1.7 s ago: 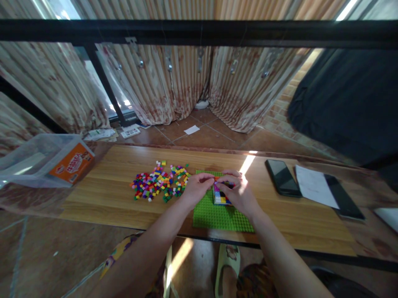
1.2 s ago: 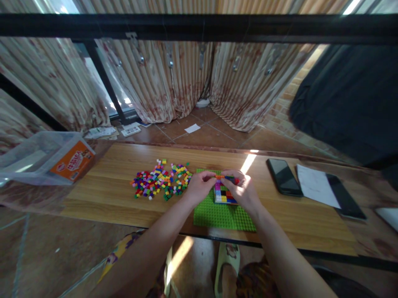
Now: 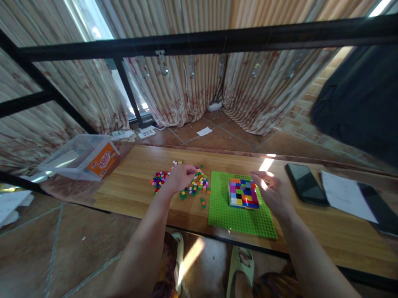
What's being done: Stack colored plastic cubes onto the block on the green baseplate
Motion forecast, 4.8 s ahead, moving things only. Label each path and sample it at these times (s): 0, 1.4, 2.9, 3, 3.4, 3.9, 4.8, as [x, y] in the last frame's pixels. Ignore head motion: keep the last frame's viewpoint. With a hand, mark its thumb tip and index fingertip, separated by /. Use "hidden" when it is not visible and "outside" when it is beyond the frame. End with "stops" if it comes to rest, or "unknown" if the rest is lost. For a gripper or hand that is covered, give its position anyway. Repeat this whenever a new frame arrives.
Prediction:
left hand: [194, 176]/[199, 176] [203, 178]/[208, 177] [230, 174]/[230, 170] [229, 175]/[230, 170] [238, 183]/[240, 179] [240, 185]/[240, 181] [193, 182]/[199, 181]
right hand: [252, 175]/[250, 174] [238, 174]/[234, 174] [252, 186]/[248, 185] unknown

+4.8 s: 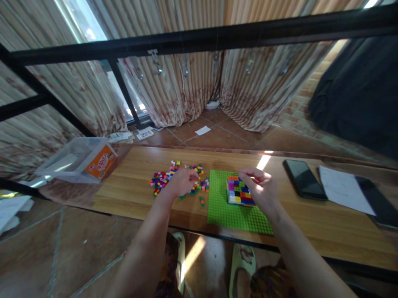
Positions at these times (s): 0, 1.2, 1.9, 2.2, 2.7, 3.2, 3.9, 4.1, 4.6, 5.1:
lime green plastic cube: [178, 163] [178, 163] [178, 163] [178, 163] [187, 161] [207, 176] [230, 180] [237, 182] [230, 182] hidden
left hand: [192, 181]/[198, 181] [234, 181]/[231, 183] [187, 177]/[192, 177] [175, 164]/[179, 159] [188, 165]/[192, 159] [209, 181]/[207, 172] [208, 181]/[208, 180] [193, 181]/[197, 185] [219, 180]/[223, 179] [232, 181]/[231, 180]
right hand: [240, 174]/[239, 174] [233, 184]/[231, 182] [202, 189]/[196, 191] [202, 188]/[196, 190] [204, 183]/[198, 182] [207, 179]/[207, 178] [234, 174]/[233, 175] [243, 179]/[241, 180] [233, 183]/[232, 184] [233, 182]/[232, 185]

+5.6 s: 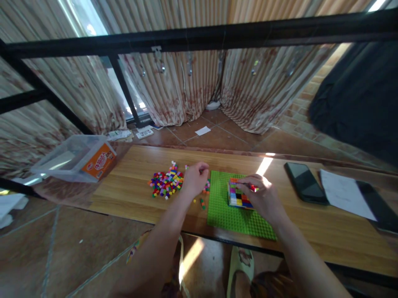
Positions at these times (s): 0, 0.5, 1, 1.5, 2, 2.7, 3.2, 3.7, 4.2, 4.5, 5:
left hand: [206, 173]/[210, 170] [189, 169]/[191, 169] [226, 189]/[229, 178] [224, 186]/[227, 180] [230, 188]/[231, 184] [233, 187]/[231, 181] [203, 171]/[205, 169] [187, 173]/[192, 171] [189, 177]/[195, 175] [189, 177]/[195, 174] [196, 179]/[201, 176]
right hand: [238, 184]/[237, 186] [253, 175]/[249, 178] [241, 183]/[234, 178] [238, 188]/[233, 187] [234, 188]/[233, 187] [233, 187]/[235, 186] [250, 176]/[247, 176] [244, 178]/[243, 177] stops

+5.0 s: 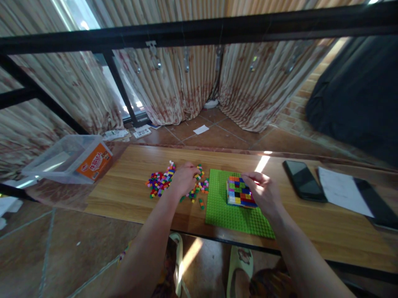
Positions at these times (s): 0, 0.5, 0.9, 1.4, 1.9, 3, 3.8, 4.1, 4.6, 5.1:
yellow plastic cube: hidden [208, 173] [218, 178] [206, 176] [206, 170] hidden hidden hidden hidden hidden
left hand: [194, 178]/[200, 175] [209, 176]/[212, 174] [226, 184]/[220, 181] [208, 180]/[206, 175] [210, 173]/[208, 169] [225, 175]/[226, 170] [237, 185]/[231, 174] [235, 185]/[231, 177] [218, 176]/[216, 171] [186, 177]/[192, 175]
right hand: [243, 176]/[241, 177] [237, 176]/[233, 175] [222, 179]/[220, 180] [212, 178]/[209, 180] [204, 184]/[200, 181] [246, 186]/[241, 183] [238, 185]/[235, 184] [237, 185]/[235, 179] [241, 180]/[239, 179] [233, 180]/[229, 180]

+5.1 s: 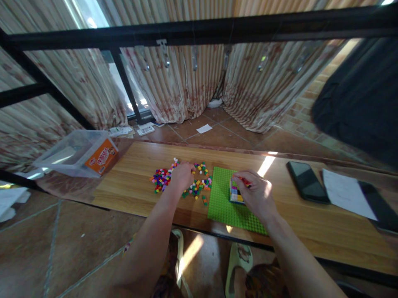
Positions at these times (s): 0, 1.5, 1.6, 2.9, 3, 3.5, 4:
left hand: [190, 174]/[195, 172] [232, 174]/[232, 177] [233, 176]/[233, 176] [238, 182]/[236, 175] stops
right hand: [237, 178]/[233, 178] [247, 185]/[244, 183] [245, 185]/[243, 183] [243, 185]/[238, 184] [242, 184]/[238, 183] [247, 184]/[244, 178] [256, 179]/[251, 175]

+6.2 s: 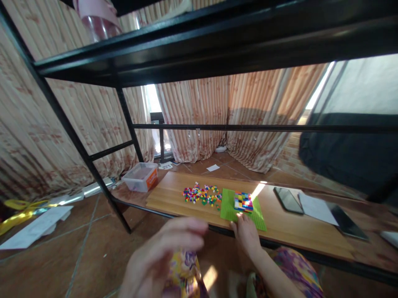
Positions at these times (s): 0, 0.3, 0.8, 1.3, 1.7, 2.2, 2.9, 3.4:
left hand: [172, 261]/[170, 226] [183, 198]/[180, 192] [193, 190]/[192, 186] [201, 204]/[193, 187] [202, 210]/[195, 190] [200, 203]/[194, 189] [209, 232]/[207, 219] [208, 241]/[209, 228]
right hand: [233, 222]/[234, 216] [212, 197]/[217, 191] [202, 190]/[206, 186] [212, 182]/[212, 182] [201, 185]/[198, 187] [220, 200]/[217, 199] [245, 228]/[243, 220] [241, 227]/[238, 218]

